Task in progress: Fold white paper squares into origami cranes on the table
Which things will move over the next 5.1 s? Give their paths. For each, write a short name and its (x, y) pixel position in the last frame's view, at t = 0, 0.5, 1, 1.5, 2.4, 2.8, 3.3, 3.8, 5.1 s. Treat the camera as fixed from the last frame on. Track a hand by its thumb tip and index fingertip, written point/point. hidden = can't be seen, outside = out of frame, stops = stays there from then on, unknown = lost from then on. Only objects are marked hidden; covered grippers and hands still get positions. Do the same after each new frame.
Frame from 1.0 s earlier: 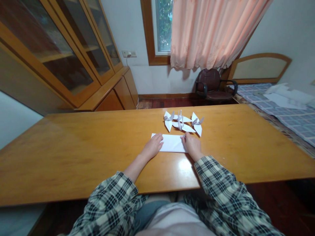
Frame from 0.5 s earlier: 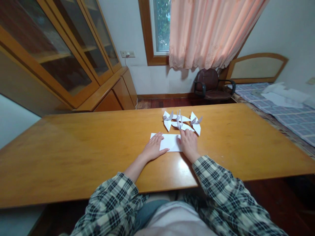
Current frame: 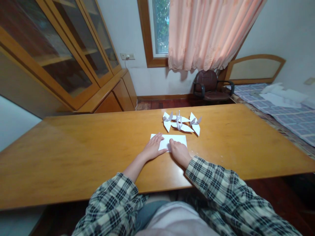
folded white paper sheet: (169, 143) (169, 143) (168, 143) (168, 144) (159, 145) (156, 137) (161, 137) (171, 130) (169, 133)
left hand: (167, 150)/(163, 139) (163, 150)/(161, 139) (154, 149)/(154, 137) (151, 145)/(153, 137) (157, 162)/(160, 153) (150, 146)/(153, 144) (154, 145)/(156, 144) (165, 136)/(167, 134) (162, 131)/(162, 134)
right hand: (172, 147)/(171, 145) (181, 146)/(181, 146) (188, 147)/(186, 147) (188, 147)/(180, 145) (169, 155)/(169, 154) (172, 141)/(169, 137) (166, 143)/(163, 143) (173, 138)/(171, 135) (175, 133)/(177, 136)

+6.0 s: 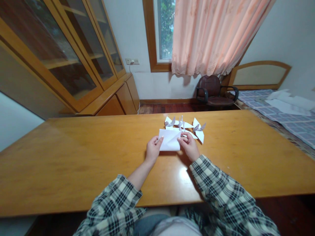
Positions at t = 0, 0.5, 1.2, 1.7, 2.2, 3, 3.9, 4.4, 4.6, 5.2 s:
folded white paper sheet: (170, 140) (172, 142) (175, 139) (168, 133) (168, 134) (174, 135) (171, 134) (170, 133) stops
right hand: (178, 139)/(181, 136) (179, 138)/(180, 141) (185, 133)/(183, 136) (173, 144)/(173, 141) (172, 143)/(171, 146) (167, 144)/(167, 152) (171, 140)/(171, 151) (175, 138)/(172, 150) (178, 138)/(173, 149) (180, 136)/(177, 146)

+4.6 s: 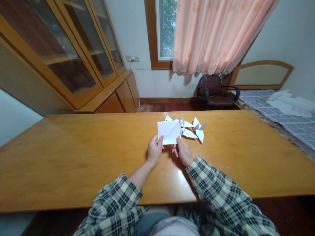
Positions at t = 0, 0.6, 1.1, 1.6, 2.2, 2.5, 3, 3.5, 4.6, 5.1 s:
folded white paper sheet: (169, 132) (170, 130) (171, 131) (170, 130) (169, 132) (165, 136) (172, 144) (171, 147) (172, 138) (173, 138)
left hand: (164, 136)/(161, 143) (163, 136)/(164, 140) (167, 139)/(167, 152) (163, 137)/(164, 149) (160, 135)/(163, 142) (157, 133)/(160, 138) (165, 138)/(160, 146) (163, 136)/(163, 143) (165, 138)/(164, 143) (166, 138)/(165, 143)
right hand: (178, 137)/(173, 148) (181, 136)/(177, 145) (180, 136)/(177, 145) (181, 136)/(178, 145) (179, 136)/(178, 146) (175, 139)/(177, 151) (176, 138)/(174, 140) (175, 140)/(174, 142) (184, 133)/(182, 134) (179, 136)/(180, 137)

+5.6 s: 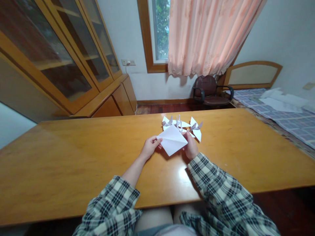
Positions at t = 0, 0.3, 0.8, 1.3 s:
folded white paper sheet: (172, 140) (168, 142) (170, 137) (168, 134)
left hand: (163, 139)/(161, 143) (158, 136)/(160, 139) (172, 154)/(161, 129) (162, 138)/(159, 132)
right hand: (186, 131)/(179, 136) (176, 137)/(174, 141) (177, 138)/(175, 137) (178, 136)/(177, 137)

